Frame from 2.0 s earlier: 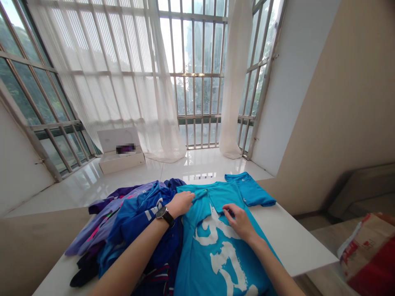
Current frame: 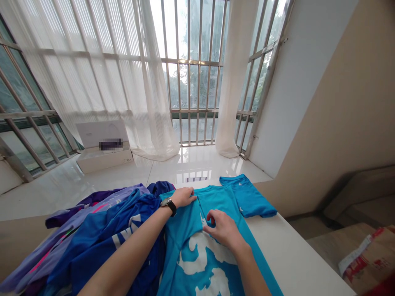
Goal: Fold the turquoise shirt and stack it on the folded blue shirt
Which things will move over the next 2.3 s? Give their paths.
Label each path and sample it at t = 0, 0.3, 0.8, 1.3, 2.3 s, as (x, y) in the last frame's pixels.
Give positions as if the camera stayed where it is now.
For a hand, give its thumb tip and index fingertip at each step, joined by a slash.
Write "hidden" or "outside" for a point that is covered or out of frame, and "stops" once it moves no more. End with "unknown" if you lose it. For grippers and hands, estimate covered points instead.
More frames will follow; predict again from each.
turquoise shirt with white lettering: (210, 251) (211, 253) (209, 259) (207, 252) (206, 263)
left hand: (195, 197)/(193, 195) (195, 197)/(193, 195) (201, 212)/(198, 200) unknown
right hand: (205, 225)/(208, 223) (197, 228)/(196, 223) (202, 218)/(201, 216) (203, 208)/(208, 197) (205, 199)/(209, 191)

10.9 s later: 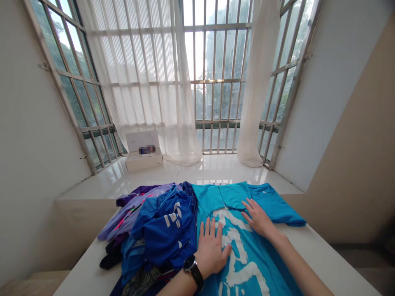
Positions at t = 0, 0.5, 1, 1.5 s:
left hand: (231, 244)/(222, 222) (232, 256)/(226, 231) (231, 221)/(223, 206) (221, 205)/(215, 197)
right hand: (240, 211)/(240, 202) (243, 224)/(245, 212) (244, 226)/(244, 212) unknown

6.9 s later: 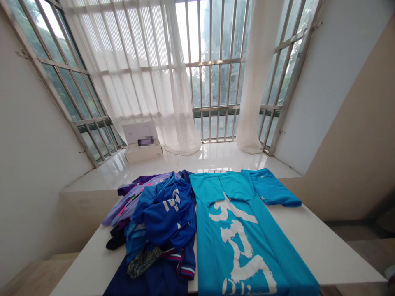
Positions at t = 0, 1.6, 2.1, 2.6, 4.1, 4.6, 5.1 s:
turquoise shirt with white lettering: (238, 232) (238, 232) (239, 239) (242, 253) (241, 241) (252, 259) (245, 246)

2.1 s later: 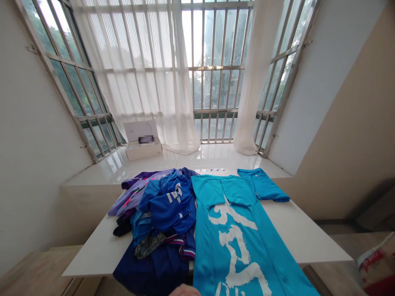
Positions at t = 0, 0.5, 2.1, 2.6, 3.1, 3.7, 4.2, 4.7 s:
turquoise shirt with white lettering: (236, 233) (237, 235) (236, 229) (245, 240) (239, 234) (236, 232) (245, 234) (237, 225)

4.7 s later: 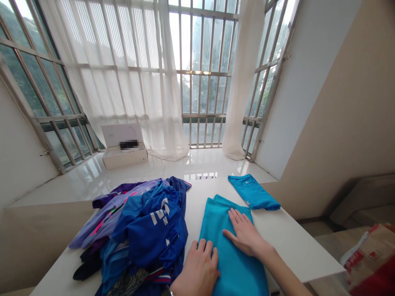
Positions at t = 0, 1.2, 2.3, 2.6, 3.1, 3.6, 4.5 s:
turquoise shirt with white lettering: (231, 244) (211, 205) (212, 206) (214, 208) (214, 208) (215, 205) (213, 203)
left hand: (220, 271)/(217, 251) (215, 223)/(215, 209) (199, 226)/(203, 225) (202, 207)/(206, 205) (219, 261)/(213, 239) (211, 225)/(210, 227) (198, 220)/(195, 222)

